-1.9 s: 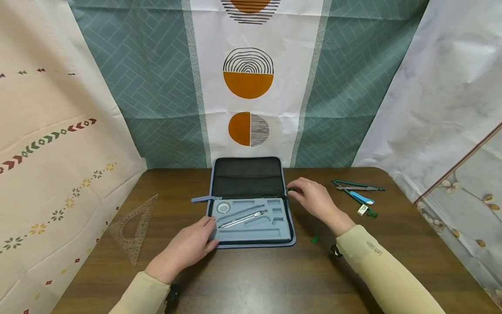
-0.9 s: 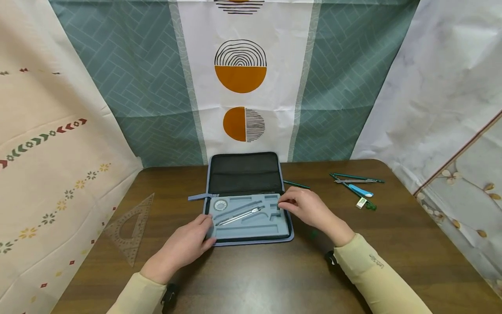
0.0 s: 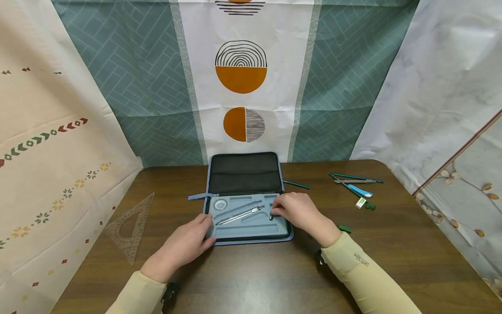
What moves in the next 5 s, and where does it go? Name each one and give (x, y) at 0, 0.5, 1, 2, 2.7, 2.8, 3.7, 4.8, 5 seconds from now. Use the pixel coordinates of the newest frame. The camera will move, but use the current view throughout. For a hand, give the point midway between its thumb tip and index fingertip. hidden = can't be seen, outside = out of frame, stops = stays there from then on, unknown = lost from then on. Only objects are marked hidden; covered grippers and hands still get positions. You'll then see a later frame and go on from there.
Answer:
right hand: (270, 213) (271, 217) (272, 217) (272, 216) (274, 216) (274, 216) (275, 209) (299, 186) (300, 186)

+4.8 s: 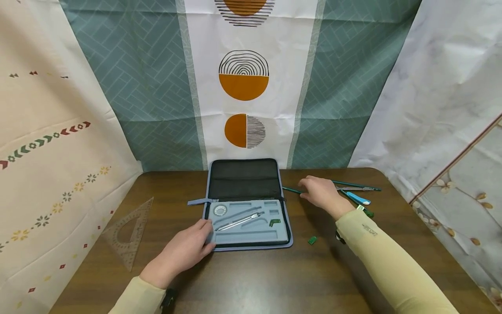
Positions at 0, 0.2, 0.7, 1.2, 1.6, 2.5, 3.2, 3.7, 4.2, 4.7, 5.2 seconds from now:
green pencil: (294, 190) (294, 190) (294, 190) (294, 190) (294, 190) (297, 191) (303, 194) (309, 201) (297, 207) (273, 217) (253, 225)
right hand: (299, 192) (299, 192) (296, 192) (294, 192) (294, 192) (299, 194) (313, 200) (323, 209) (310, 215) (289, 222) (269, 229)

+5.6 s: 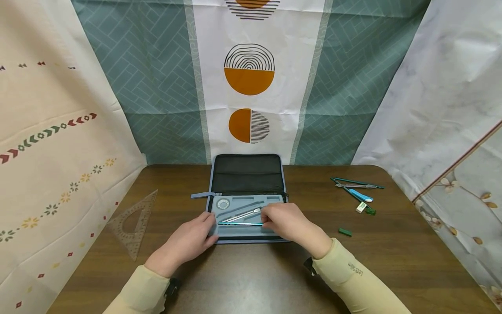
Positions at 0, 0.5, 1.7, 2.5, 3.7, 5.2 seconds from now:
right hand: (264, 228) (262, 230) (263, 233) (262, 232) (263, 233) (322, 202)

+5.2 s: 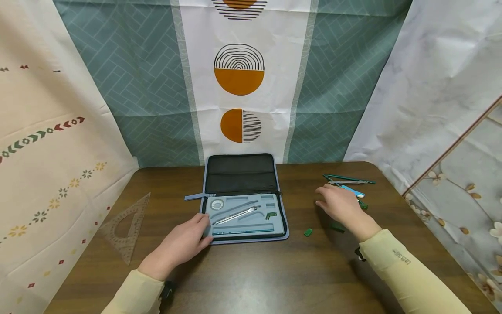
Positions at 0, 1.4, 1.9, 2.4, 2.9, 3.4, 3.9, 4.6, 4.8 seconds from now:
green pencil: hidden (342, 188) (343, 188) (344, 189) (343, 189) (339, 191) (334, 193) stops
gray metal drafting compass: (348, 182) (348, 182) (348, 182) (348, 182) (346, 183) (342, 187) (339, 191) (334, 192) (335, 192)
right hand: (315, 200) (344, 198) (345, 198) (346, 197) (347, 201) (344, 198) (339, 197) stops

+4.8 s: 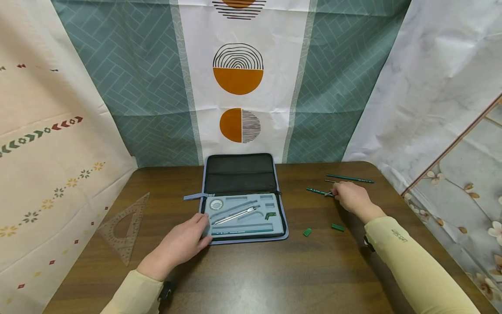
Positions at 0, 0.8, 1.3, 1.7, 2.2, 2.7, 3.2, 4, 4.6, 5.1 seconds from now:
green pencil: (331, 194) (332, 196) (332, 198) (331, 199) (328, 204) (317, 200) (282, 204) (248, 222) (240, 227) (241, 229)
gray metal drafting compass: (333, 192) (331, 191) (327, 191) (326, 190) (320, 196) (315, 198) stops
right hand: (334, 198) (334, 197) (332, 198) (330, 199) (330, 203) (317, 200) (287, 206) (252, 222) (243, 227) (243, 229)

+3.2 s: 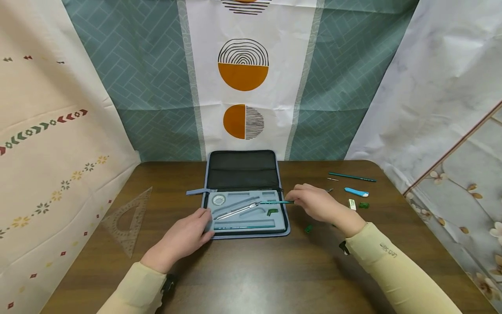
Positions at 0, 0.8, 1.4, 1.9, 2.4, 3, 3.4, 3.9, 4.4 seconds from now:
green pencil: (284, 201) (250, 218) (243, 223) stops
right hand: (289, 203) (255, 219) (246, 223) (245, 225) (245, 227) (245, 227) (245, 226) (251, 220) (274, 205)

